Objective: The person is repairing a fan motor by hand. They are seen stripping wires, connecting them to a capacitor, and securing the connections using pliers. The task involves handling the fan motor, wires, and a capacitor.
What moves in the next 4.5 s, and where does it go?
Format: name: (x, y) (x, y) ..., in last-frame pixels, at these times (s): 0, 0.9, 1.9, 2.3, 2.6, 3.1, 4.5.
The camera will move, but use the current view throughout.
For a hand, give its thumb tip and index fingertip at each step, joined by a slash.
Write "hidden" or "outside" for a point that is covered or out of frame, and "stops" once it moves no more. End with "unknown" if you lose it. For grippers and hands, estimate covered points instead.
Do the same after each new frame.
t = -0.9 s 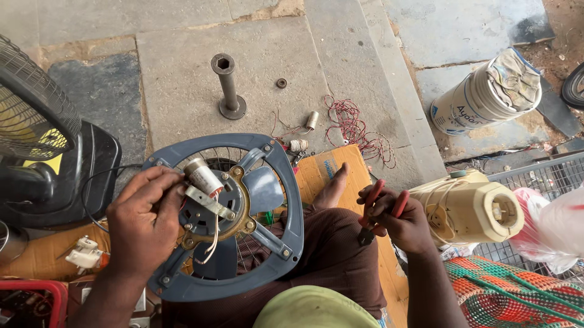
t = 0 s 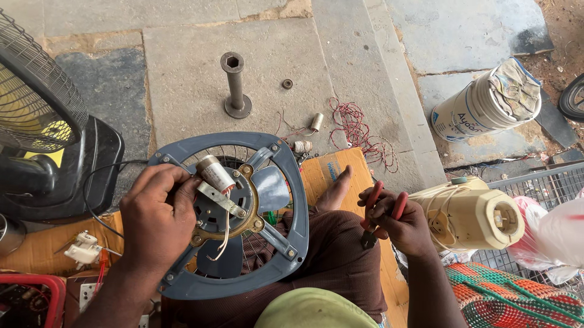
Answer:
red-handled pliers: (376, 226) (376, 224) (378, 220) (370, 168) (216, 142) (143, 142) (328, 283)
blue-gray exhaust fan with motor and capacitor: (226, 211) (228, 212) (227, 212) (228, 213) (218, 213) (208, 209) (220, 212)
left hand: (194, 179)/(187, 177) (194, 178)/(187, 177) (193, 178)/(191, 169) (209, 181)/(204, 175) (203, 186)/(203, 178) (205, 184)/(202, 177) (201, 188)/(208, 171)
right hand: (376, 220)/(376, 217) (376, 218)/(374, 212) (380, 209)/(378, 203) (401, 166)/(399, 156) (273, 121)/(274, 133) (167, 131)/(175, 139) (338, 294)/(338, 287)

